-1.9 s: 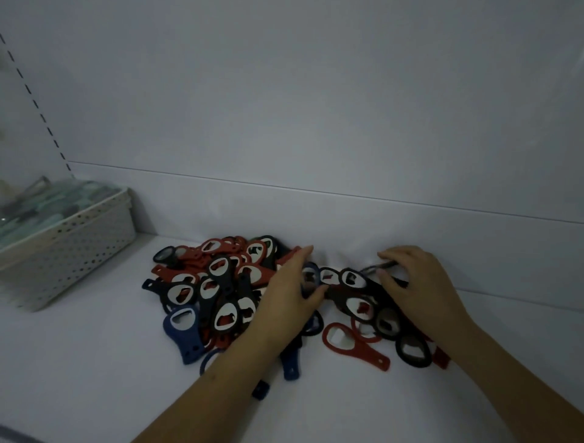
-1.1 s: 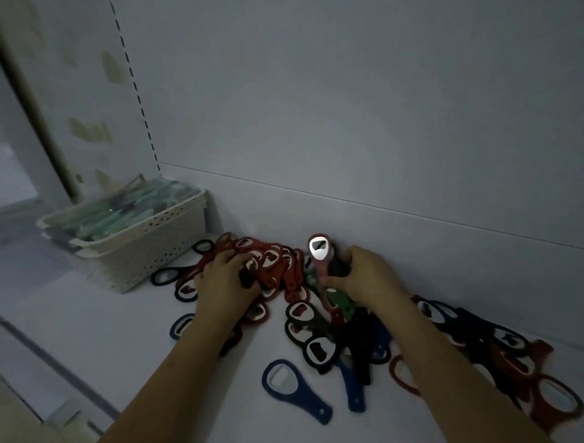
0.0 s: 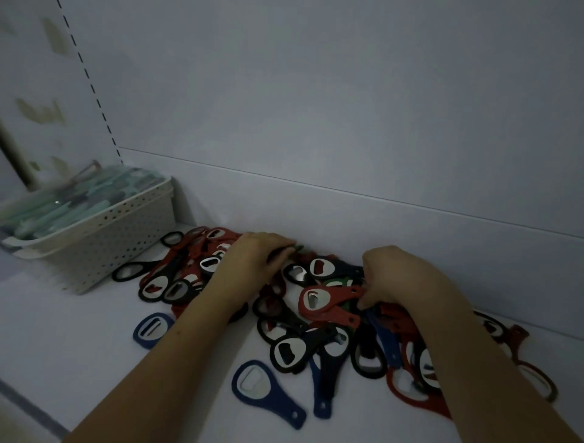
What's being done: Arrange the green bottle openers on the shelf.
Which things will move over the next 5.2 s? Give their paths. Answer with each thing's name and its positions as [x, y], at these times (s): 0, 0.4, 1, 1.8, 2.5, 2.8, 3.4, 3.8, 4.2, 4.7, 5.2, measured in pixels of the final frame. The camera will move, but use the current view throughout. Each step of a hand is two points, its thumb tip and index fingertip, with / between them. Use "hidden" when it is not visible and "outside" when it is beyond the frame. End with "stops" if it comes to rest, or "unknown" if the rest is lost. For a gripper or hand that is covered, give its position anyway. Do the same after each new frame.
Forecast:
stack of green bottle openers: [290, 250] [293, 246] [271, 236] [296, 255] [331, 282] [462, 329] outside outside outside outside outside
green bottle opener: [341, 262] [365, 236] hidden hidden hidden hidden hidden hidden hidden hidden hidden
left hand: [292, 247]/[297, 237] [266, 233]/[279, 233] [254, 241]/[259, 227] [285, 252]/[294, 240] [331, 300]/[334, 266] [465, 369]/[470, 325] outside outside outside outside outside
right hand: [355, 310]/[373, 283] [358, 254]/[372, 238] [328, 288]/[354, 282] [294, 276]/[312, 256] [351, 293]/[356, 288] [502, 341]/[504, 339] outside outside outside outside outside

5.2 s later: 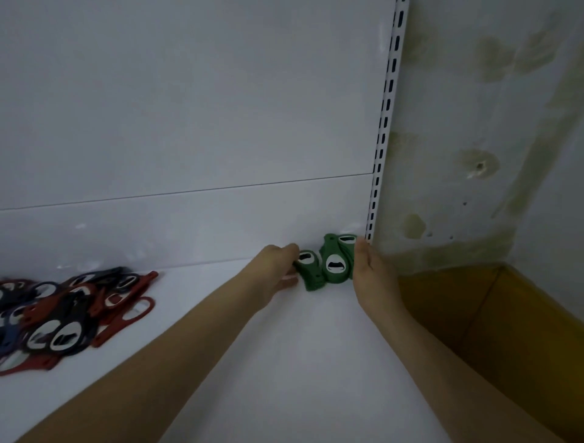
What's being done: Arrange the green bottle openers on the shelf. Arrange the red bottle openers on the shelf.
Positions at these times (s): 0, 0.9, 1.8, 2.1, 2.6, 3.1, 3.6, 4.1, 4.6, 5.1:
green bottle opener: [349, 245] [350, 248] [350, 244] [348, 227] hidden hidden hidden hidden hidden hidden
stack of red bottle openers: hidden hidden hidden hidden hidden hidden hidden hidden [149, 285] [101, 285]
left hand: [294, 252]/[300, 261] [256, 291]/[263, 275] [256, 295]/[263, 277] [254, 275]/[261, 260] [295, 255]/[304, 263] [300, 264]/[299, 273] [65, 337]/[70, 312] [38, 318]/[45, 288] [94, 296]/[97, 267] [84, 288]/[93, 269]
right hand: [359, 237]/[345, 244] [349, 255]/[361, 273] [355, 246]/[364, 265] [353, 231]/[363, 252] [300, 253]/[317, 243] [353, 248]/[369, 239] [72, 316]/[112, 268] [102, 293]/[92, 284] [165, 262]/[172, 245] [124, 257]/[123, 248]

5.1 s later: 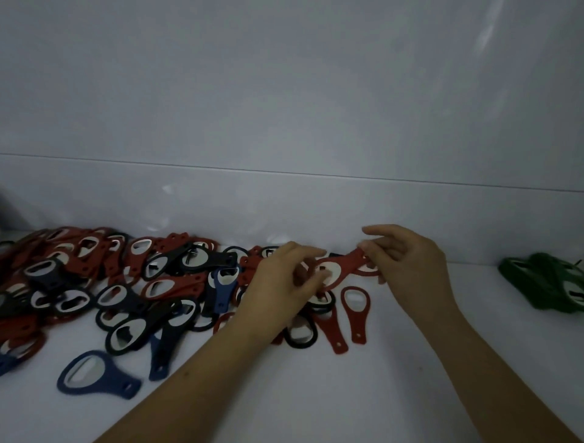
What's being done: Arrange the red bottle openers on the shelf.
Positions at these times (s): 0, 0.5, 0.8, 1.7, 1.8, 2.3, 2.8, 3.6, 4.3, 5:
stack of red bottle openers: [339, 268] [312, 261] [326, 268] [300, 267] [302, 272] [273, 260] [292, 254] [286, 259] [243, 243] [283, 293]
red bottle opener: [356, 311] [356, 311] [356, 311] [354, 238] [311, 268] hidden hidden hidden hidden hidden
red bottle opener: [330, 327] [330, 327] [330, 327] [330, 327] [330, 327] [330, 327] [330, 327] [342, 303] hidden hidden
red bottle opener: hidden hidden hidden hidden hidden [254, 346] [254, 346] [254, 346] [254, 346] [306, 302]
left hand: [329, 268]/[327, 249] [316, 267]/[322, 261] [326, 265]/[331, 253] [292, 248]/[319, 257] [289, 242]/[324, 259] [280, 225]/[292, 246] [321, 254]/[319, 252] [296, 246]/[311, 248] [261, 223]/[266, 233] [305, 284]/[316, 281]
right hand: [365, 242]/[365, 232] [367, 232]/[365, 225] [337, 243]/[343, 258] [364, 226]/[370, 226] [326, 258]/[321, 257] [310, 289]/[318, 280] [337, 242]/[331, 244] [359, 304]/[368, 305] [261, 341]/[272, 317] [318, 268]/[319, 258]

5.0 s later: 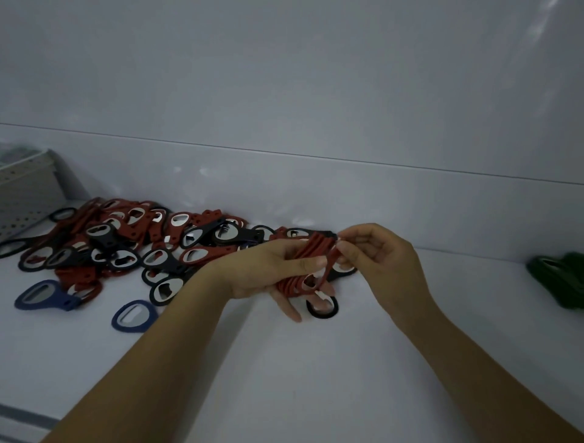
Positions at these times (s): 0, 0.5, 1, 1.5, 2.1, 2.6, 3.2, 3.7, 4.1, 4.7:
stack of red bottle openers: [306, 265] [252, 208] [250, 212] [256, 212] [288, 224] [261, 212] [280, 231] [259, 212] [211, 197] [243, 210]
red bottle opener: hidden hidden [295, 249] [313, 208] [326, 255] [319, 245] [299, 214] hidden hidden hidden
black bottle opener: [294, 274] [296, 276] [352, 286] stops
left hand: [326, 257]/[336, 257] [265, 197]/[271, 199] [265, 201]/[267, 199] [270, 205]/[274, 203] [307, 227]/[306, 216] [279, 197]/[286, 203] [285, 198]/[313, 224] [268, 197]/[285, 199] [227, 188]/[226, 181] [256, 193]/[268, 198]
right hand: [340, 245]/[340, 236] [305, 284]/[298, 262] [289, 259]/[288, 238] [301, 209]/[304, 223] [300, 184]/[294, 210] [322, 260]/[343, 255] [306, 194]/[304, 195] [296, 200]/[293, 180] [268, 255]/[266, 241] [274, 207]/[267, 194]

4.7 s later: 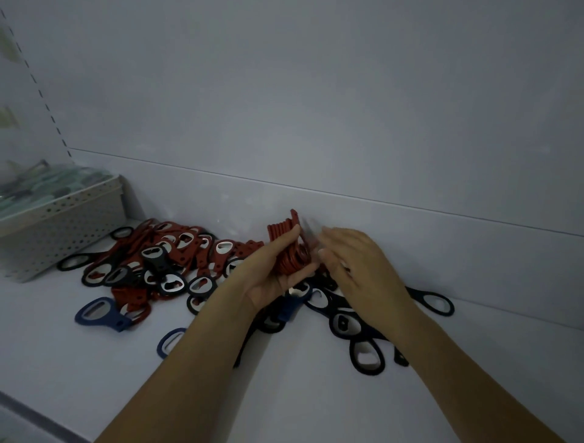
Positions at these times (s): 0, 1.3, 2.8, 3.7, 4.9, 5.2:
stack of red bottle openers: [288, 247] [185, 246] [229, 266] [433, 306] outside outside
left hand: [303, 231]/[314, 236] [202, 239]/[212, 232] [243, 260]/[250, 255] [441, 346]/[430, 328] outside outside
right hand: [324, 250]/[314, 233] [277, 240]/[269, 246] [258, 239]/[250, 237] [507, 317]/[485, 297] outside outside

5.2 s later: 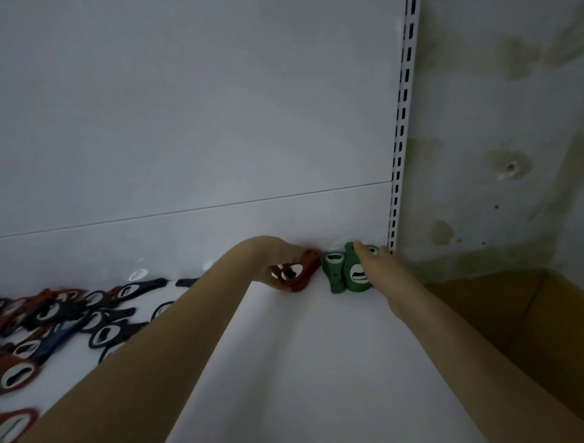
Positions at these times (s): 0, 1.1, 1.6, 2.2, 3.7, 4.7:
stack of red bottle openers: [299, 270] [316, 271] [315, 274] [314, 277] [314, 277] hidden
red bottle opener: hidden hidden hidden [315, 252] [275, 286] [92, 334]
left hand: [305, 260]/[299, 268] [322, 290]/[309, 289] [326, 289]/[315, 272] [324, 281]/[296, 249] [284, 295]/[269, 272] [8, 422]/[20, 376]
right hand: [357, 238]/[382, 241] [331, 260]/[321, 254] [313, 245]/[331, 257] [299, 227]/[317, 241] [339, 262]/[367, 267] [105, 359]/[113, 342]

